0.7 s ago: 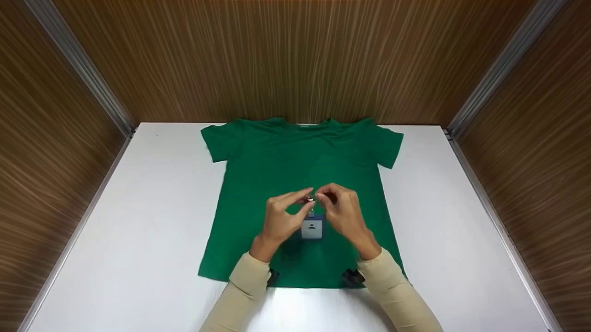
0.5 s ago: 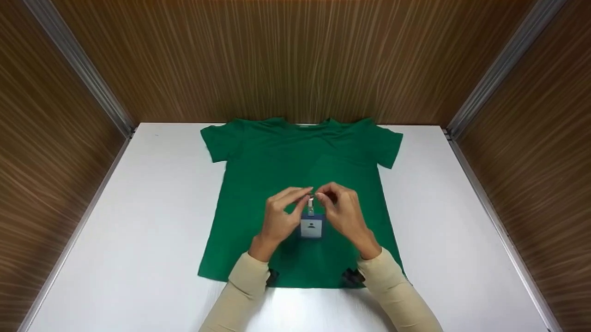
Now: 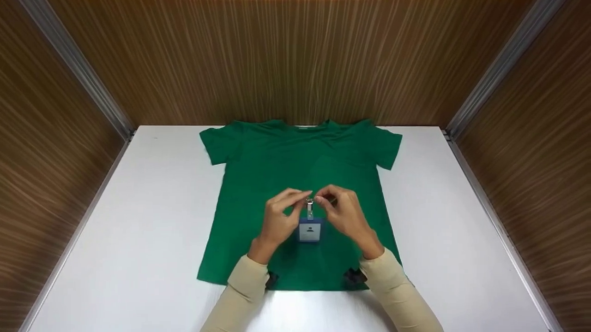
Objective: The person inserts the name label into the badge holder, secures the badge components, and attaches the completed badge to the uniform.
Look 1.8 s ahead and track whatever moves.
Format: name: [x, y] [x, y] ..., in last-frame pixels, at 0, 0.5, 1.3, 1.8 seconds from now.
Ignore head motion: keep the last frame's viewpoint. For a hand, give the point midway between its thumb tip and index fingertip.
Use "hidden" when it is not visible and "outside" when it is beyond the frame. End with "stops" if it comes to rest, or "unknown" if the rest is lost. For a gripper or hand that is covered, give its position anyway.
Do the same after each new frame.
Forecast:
blue ID badge holder with metal clip: [310, 230] [311, 227] [313, 218] [315, 210]
left hand: [315, 194] [317, 189] [324, 175] [325, 167]
right hand: [320, 196] [323, 193] [330, 180] [337, 169]

